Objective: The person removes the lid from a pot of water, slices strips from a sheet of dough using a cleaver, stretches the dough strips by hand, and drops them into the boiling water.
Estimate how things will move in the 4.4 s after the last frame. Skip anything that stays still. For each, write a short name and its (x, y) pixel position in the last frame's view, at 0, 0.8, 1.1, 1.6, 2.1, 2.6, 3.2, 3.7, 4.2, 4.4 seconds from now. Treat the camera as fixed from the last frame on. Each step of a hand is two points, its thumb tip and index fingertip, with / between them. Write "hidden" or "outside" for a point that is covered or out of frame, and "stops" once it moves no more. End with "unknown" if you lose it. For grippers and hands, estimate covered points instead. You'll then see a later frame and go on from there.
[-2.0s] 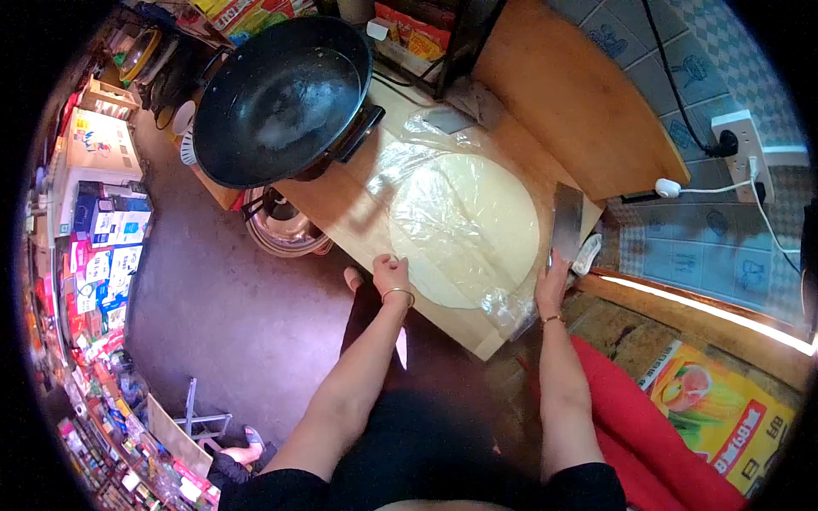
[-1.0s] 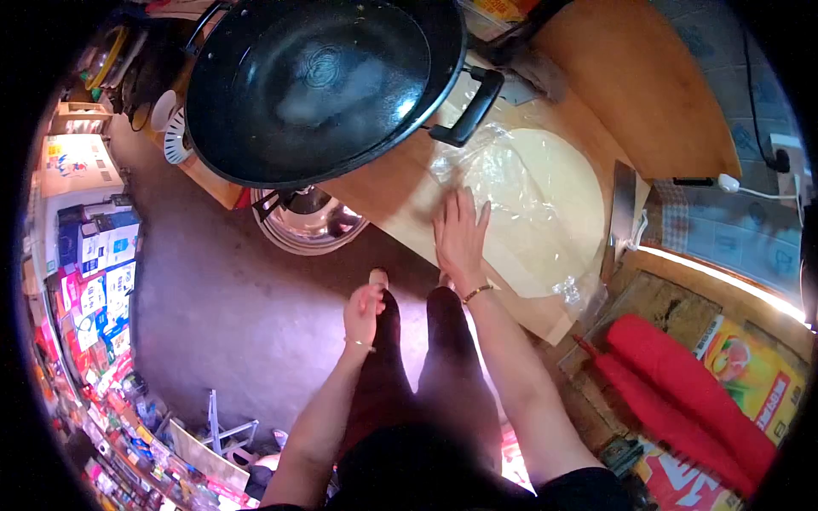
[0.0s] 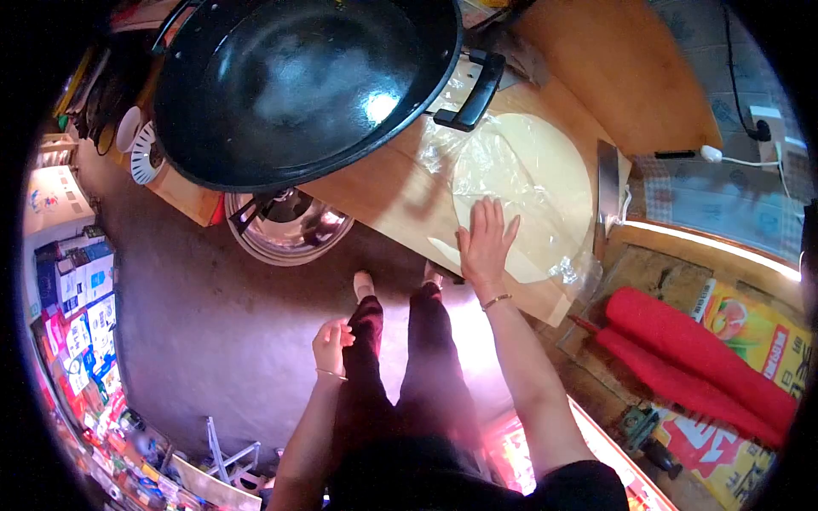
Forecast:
dough strip: (447, 252) (447, 252) (447, 252) (446, 249) (460, 262) (453, 242) (418, 202) (368, 181) (353, 160) (350, 154)
left hand: (336, 323)/(343, 321) (332, 318)/(338, 316) (328, 315)/(334, 313) (362, 290)/(372, 288) (452, 252)/(458, 264) (455, 222)/(463, 221) (270, 144)/(349, 162) (280, 119)/(318, 118) (269, 110)/(322, 104) (249, 97)/(289, 89)
right hand: (467, 228)/(486, 204) (490, 241)/(511, 218) (418, 208)/(432, 177) (451, 266)/(459, 252) (474, 271)/(477, 255) (481, 257)/(473, 269) (425, 209)/(396, 214) (388, 218)/(387, 230) (348, 163)/(338, 183) (389, 185)/(384, 208)

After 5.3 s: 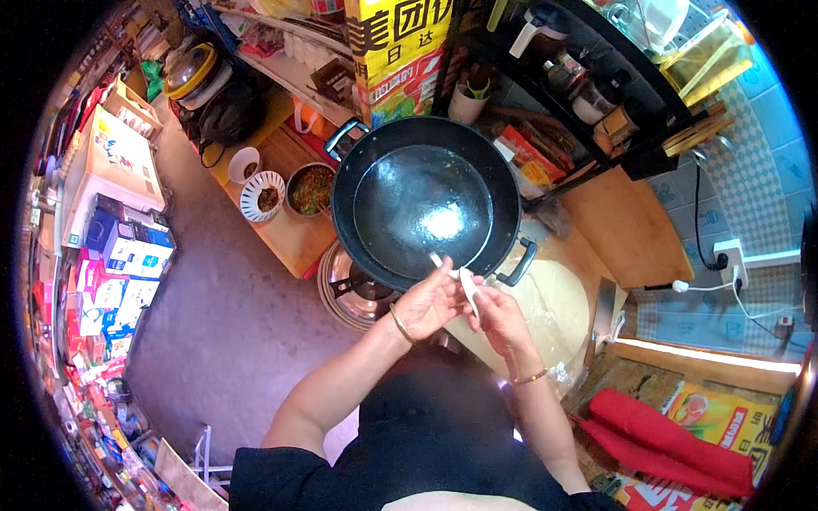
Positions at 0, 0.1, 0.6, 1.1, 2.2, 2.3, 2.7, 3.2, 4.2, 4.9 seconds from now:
dough strip: (468, 287) (461, 281) (469, 293) (460, 276) (452, 277) (451, 275) (451, 279) (455, 287) (447, 283) (446, 226)
left hand: (441, 256)/(466, 267) (443, 258)/(460, 262) (448, 266)/(467, 277) (427, 237)/(442, 239) (419, 234)/(437, 237) (420, 232)/(442, 240) (429, 243)/(443, 246) (445, 263)/(457, 262) (429, 256)/(445, 256) (416, 187)/(418, 195)
right hand: (477, 295)/(465, 297) (473, 296)/(465, 297) (477, 290)/(465, 290) (485, 302)/(477, 307) (479, 305)/(473, 309) (480, 303)/(472, 307) (474, 301)/(468, 306) (468, 299)/(461, 302) (469, 301)/(460, 303) (481, 256)/(475, 246)

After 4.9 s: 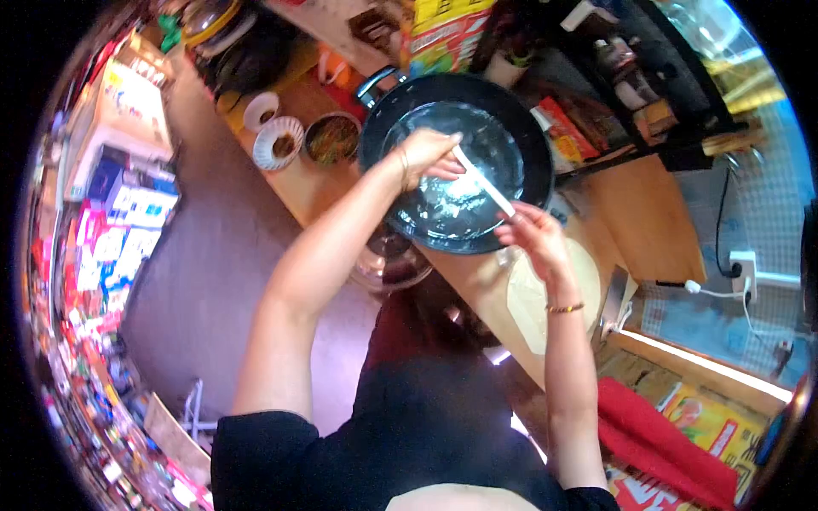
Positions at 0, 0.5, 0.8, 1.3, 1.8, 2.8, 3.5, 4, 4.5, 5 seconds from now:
steel cleaver: (615, 296) (615, 296) (616, 298) (587, 300) (527, 314) (523, 319) (535, 352) (620, 301) (615, 303) (613, 301)
left hand: (457, 138)/(456, 148) (394, 270)/(403, 267) (474, 317)/(474, 314) (507, 301)/(505, 300) (507, 299)/(503, 298) (505, 301)/(503, 298) (510, 301)/(507, 301) (518, 305)/(508, 304) (517, 307)/(511, 304) (508, 306)/(506, 301)
right hand: (518, 218)/(511, 208) (592, 329)/(597, 322) (594, 340)/(605, 327) (582, 341)/(584, 337) (550, 351)/(551, 344) (548, 354)/(551, 351) (559, 380)/(562, 378) (606, 336)/(614, 331) (600, 336)/(612, 330) (531, 352)/(526, 352)

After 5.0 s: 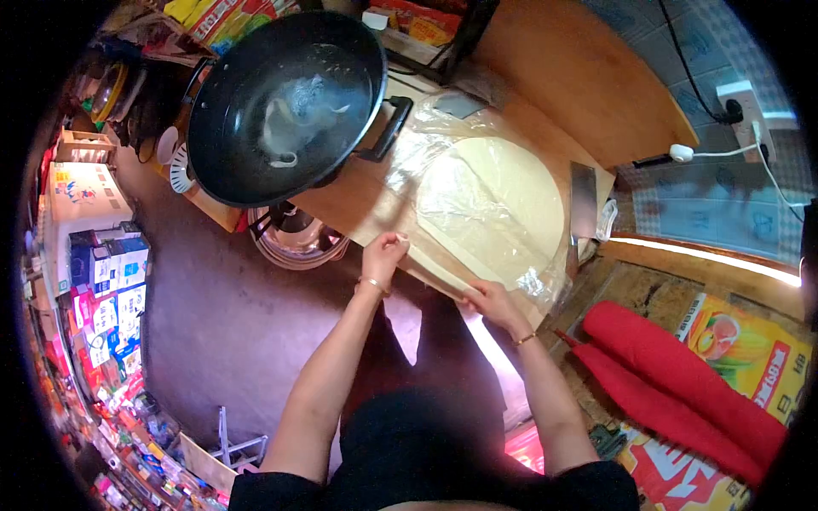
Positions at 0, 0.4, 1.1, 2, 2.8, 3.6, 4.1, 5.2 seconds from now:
dough strip: (438, 268) (399, 241) (399, 241) (399, 241) (399, 241) (399, 241) (399, 241) (412, 247)
left hand: (406, 242)/(404, 237) (373, 229)/(366, 219) (363, 224)/(359, 214) (363, 227)/(360, 216) (364, 228)/(361, 218) (364, 228)/(362, 218) (363, 227)/(361, 219) (397, 238)/(397, 236)
right hand: (465, 294)/(462, 295) (457, 258)/(463, 250) (381, 204)/(391, 183) (412, 221)/(429, 199) (436, 237)/(454, 217) (460, 253)/(477, 236) (479, 264)/(495, 249) (418, 256)/(414, 231)

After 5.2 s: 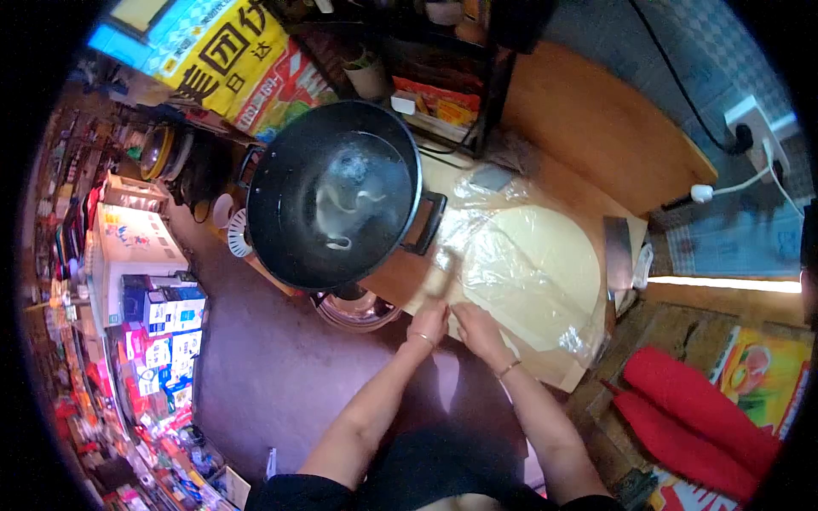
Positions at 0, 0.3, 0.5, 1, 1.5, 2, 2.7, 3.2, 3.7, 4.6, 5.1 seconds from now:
dough strip: (455, 324) (463, 330) (485, 324) (477, 297) (444, 279) (436, 268) (441, 277) (440, 270) (437, 257) (433, 253) (429, 250)
left hand: (445, 310)/(445, 308) (436, 316)/(438, 306) (446, 322)/(448, 307) (436, 310)/(448, 308) (352, 269)/(366, 270) (316, 260)/(340, 261) (323, 266)/(344, 265) (312, 260)/(353, 268) (302, 242)/(321, 237) (322, 243)/(353, 254) (305, 235)/(331, 235)
right hand: (463, 327)/(459, 305) (456, 331)/(457, 336) (462, 327)/(459, 329) (457, 300)/(442, 296) (416, 323)/(411, 319) (403, 322)/(395, 322) (401, 339)/(405, 340) (353, 299)/(349, 292) (378, 309)/(380, 309) (345, 277)/(344, 284) (370, 293)/(369, 301)

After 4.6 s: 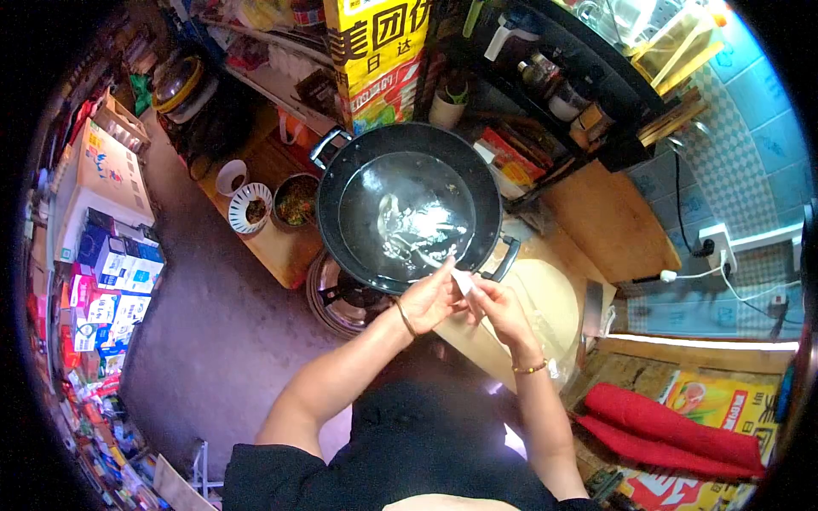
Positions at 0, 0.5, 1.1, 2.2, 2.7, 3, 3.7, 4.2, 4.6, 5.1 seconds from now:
dough strip: (463, 281) (462, 281) (467, 275) (456, 271) (455, 273) (464, 286) (464, 282) (469, 276) (454, 261) (445, 223)
left hand: (444, 255)/(468, 271) (429, 243)/(452, 251) (426, 234)/(451, 243) (421, 227)/(439, 233) (420, 227)/(433, 230) (448, 257)/(465, 264) (453, 257)/(467, 261) (450, 257)/(473, 267) (429, 237)/(441, 233) (399, 198)/(411, 189)
right hand: (474, 289)/(465, 294) (488, 305)/(480, 311) (490, 306)/(481, 312) (484, 302)/(477, 309) (483, 303)/(477, 308) (475, 298)/(467, 301) (473, 290)/(465, 295) (475, 282)/(466, 284) (479, 275)/(471, 277) (498, 247)/(488, 248)

